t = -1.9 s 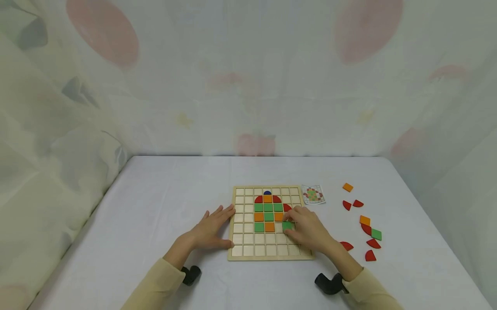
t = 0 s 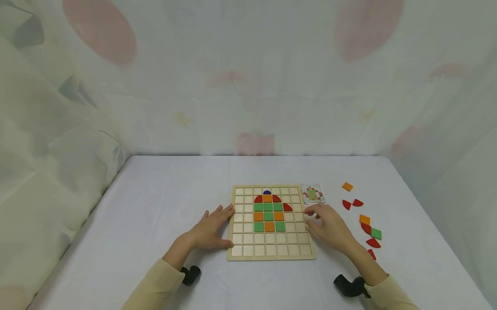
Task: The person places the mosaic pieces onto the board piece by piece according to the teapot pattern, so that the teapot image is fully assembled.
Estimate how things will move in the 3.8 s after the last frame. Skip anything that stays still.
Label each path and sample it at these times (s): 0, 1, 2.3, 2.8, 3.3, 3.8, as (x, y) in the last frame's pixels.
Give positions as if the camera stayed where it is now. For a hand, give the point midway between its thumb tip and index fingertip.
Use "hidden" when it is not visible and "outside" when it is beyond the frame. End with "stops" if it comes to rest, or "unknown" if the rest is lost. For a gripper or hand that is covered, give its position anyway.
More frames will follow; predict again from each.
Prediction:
orange square tile: (364, 220) (365, 219) (355, 216) (348, 213) (329, 213) (300, 215)
right hand: (300, 219) (357, 219) (352, 220) (343, 216) (323, 216) (294, 218)

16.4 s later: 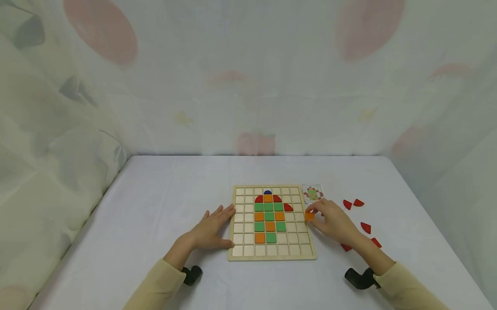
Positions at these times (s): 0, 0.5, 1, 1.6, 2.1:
orange square tile: (309, 216) (292, 233) (284, 238) stops
right hand: (303, 219) (285, 236) (277, 240) (275, 239) unknown

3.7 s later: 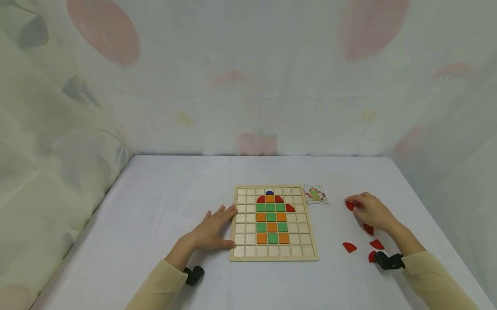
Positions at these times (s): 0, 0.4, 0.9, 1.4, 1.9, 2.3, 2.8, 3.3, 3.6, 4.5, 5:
red quarter-circle tile: (350, 206) (349, 206) (344, 204) (344, 205) (342, 205) (342, 205) (332, 206) (311, 213) (304, 215) stops
right hand: (347, 207) (346, 206) (344, 208) (340, 207) (338, 207) (337, 206) (326, 209) (305, 215) (298, 218) (296, 219) (300, 217)

